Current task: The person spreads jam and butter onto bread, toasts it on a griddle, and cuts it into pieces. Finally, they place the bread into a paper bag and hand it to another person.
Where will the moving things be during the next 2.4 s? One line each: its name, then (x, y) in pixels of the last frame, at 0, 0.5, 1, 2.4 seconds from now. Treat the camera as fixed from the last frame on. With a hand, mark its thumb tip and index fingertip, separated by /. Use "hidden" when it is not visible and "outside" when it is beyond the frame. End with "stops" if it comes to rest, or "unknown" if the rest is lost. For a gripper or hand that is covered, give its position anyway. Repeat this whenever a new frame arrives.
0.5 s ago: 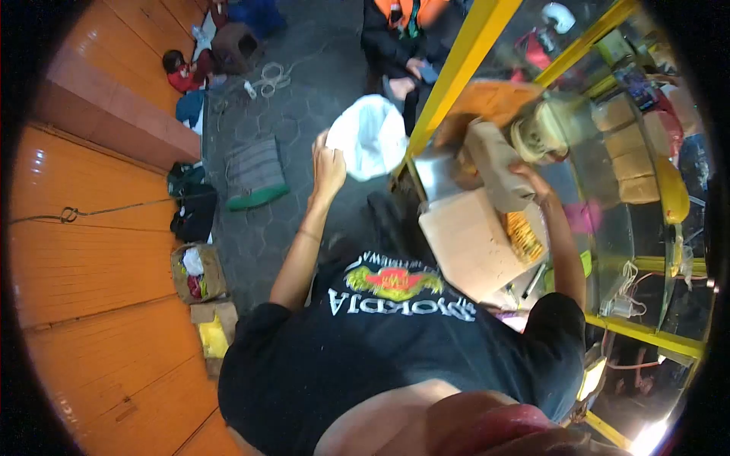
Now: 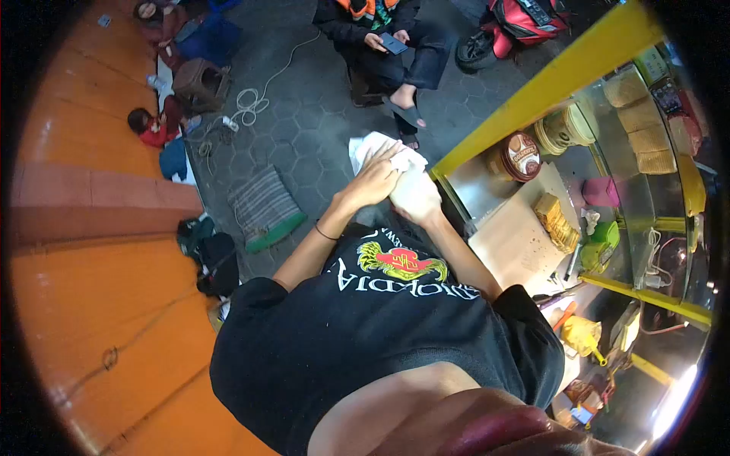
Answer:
white plastic bag: (380, 155) (368, 84) (385, 47) hidden
brown paper food package: (413, 190) (372, 60) hidden hidden
left hand: (399, 166)/(405, 146) (355, 35)/(361, 42) (370, 9)/(371, 10) (484, 233)/(478, 228)
right hand: (422, 165)/(400, 164) (404, 76)/(400, 68) (402, 22)/(402, 16) (508, 293)/(519, 280)

